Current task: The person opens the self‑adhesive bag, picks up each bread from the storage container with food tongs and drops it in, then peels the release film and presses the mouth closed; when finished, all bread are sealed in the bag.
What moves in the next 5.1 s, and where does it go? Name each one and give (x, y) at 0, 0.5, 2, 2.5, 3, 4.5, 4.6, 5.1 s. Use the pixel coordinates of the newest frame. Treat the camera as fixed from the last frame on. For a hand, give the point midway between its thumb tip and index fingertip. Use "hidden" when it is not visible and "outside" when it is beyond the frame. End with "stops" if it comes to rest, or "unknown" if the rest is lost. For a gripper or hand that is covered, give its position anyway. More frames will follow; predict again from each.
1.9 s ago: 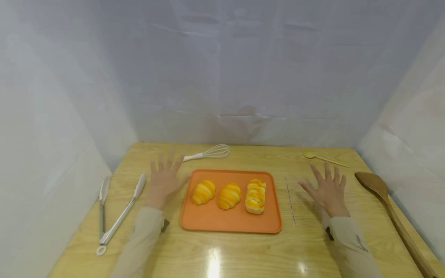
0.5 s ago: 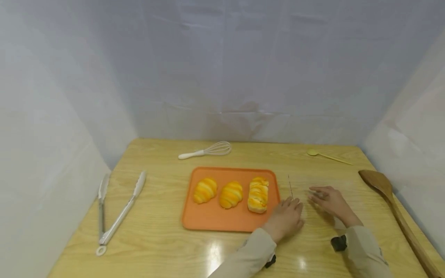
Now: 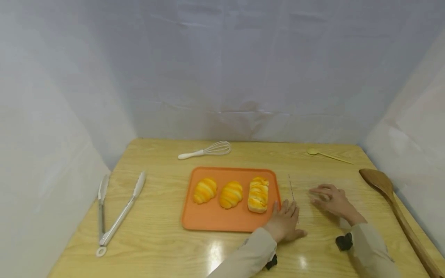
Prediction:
right hand: (302, 194) (303, 196) (306, 196) (307, 197) (307, 197) (314, 196) (312, 197) (311, 202)

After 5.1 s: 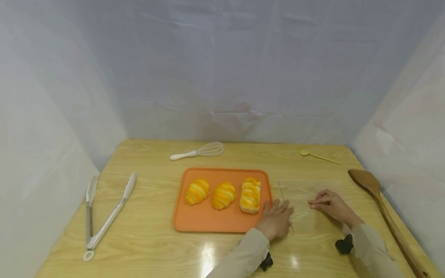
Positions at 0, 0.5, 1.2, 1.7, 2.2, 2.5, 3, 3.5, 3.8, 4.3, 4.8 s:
metal food tongs with white tips: (103, 213) (103, 213) (103, 213) (103, 213) (103, 213) (103, 213) (103, 213) (102, 214) (102, 213) (110, 211) (136, 211)
left hand: (285, 212) (286, 212) (285, 211) (284, 210) (274, 212) (222, 204) (129, 203) (100, 210) (104, 211) (110, 208) (134, 204)
right hand: (302, 202) (302, 202) (309, 198) (318, 192) (317, 193) (314, 191) stops

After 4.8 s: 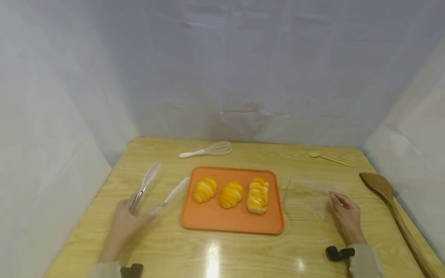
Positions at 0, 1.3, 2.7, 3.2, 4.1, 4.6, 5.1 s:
metal food tongs with white tips: (146, 206) (169, 210) (174, 207) (199, 198) (256, 193) (263, 193) (272, 193)
yellow striped croissant: (204, 190) (204, 190) (214, 183) (243, 179) (298, 194) (304, 196) (311, 198)
left hand: (144, 200) (166, 209) (169, 205) (195, 196) (246, 192) (254, 193) (262, 193)

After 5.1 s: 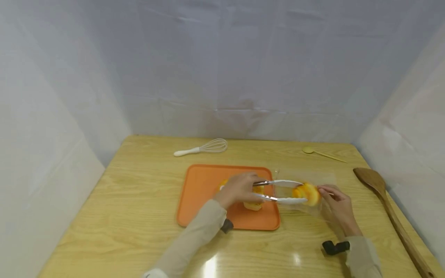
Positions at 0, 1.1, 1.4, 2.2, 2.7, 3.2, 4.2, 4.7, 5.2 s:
metal food tongs with white tips: (268, 191) (272, 192) (272, 191) (276, 192) (275, 193) (277, 191) (280, 190) (281, 192) (278, 194)
yellow striped croissant: (307, 194) (309, 195) (308, 194) (310, 195) (310, 196) (314, 194) (316, 195) (316, 196) (313, 198)
left hand: (258, 191) (262, 192) (263, 191) (268, 191) (267, 192) (268, 191) (271, 189) (272, 191) (271, 193)

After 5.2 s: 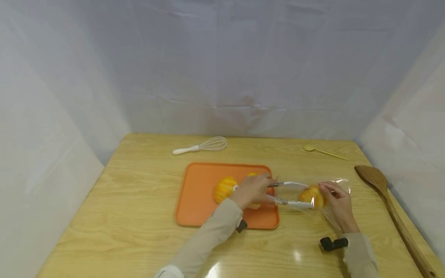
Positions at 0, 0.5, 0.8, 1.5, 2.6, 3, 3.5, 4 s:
metal food tongs with white tips: (277, 192) (276, 192) (275, 191) (278, 189) (268, 190) (230, 192) (189, 201) (178, 205)
left hand: (270, 191) (269, 191) (268, 190) (270, 188) (260, 190) (223, 191) (186, 200) (176, 204)

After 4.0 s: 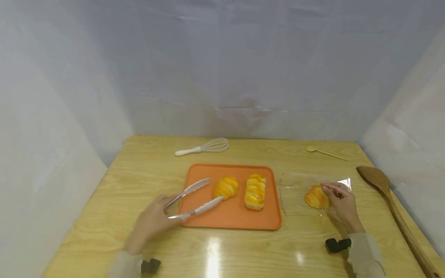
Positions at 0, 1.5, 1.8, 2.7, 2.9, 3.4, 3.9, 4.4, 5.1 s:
metal food tongs with white tips: (181, 206) (181, 208) (182, 206) (186, 202) (194, 199) (234, 190) (250, 184) (258, 183) (258, 184)
yellow striped croissant: (226, 188) (225, 188) (224, 188) (228, 183) (239, 181) (279, 184) (291, 188) (299, 185) (298, 186)
left hand: (179, 205) (179, 205) (179, 204) (182, 202) (190, 199) (228, 190) (248, 184) (252, 184) (251, 185)

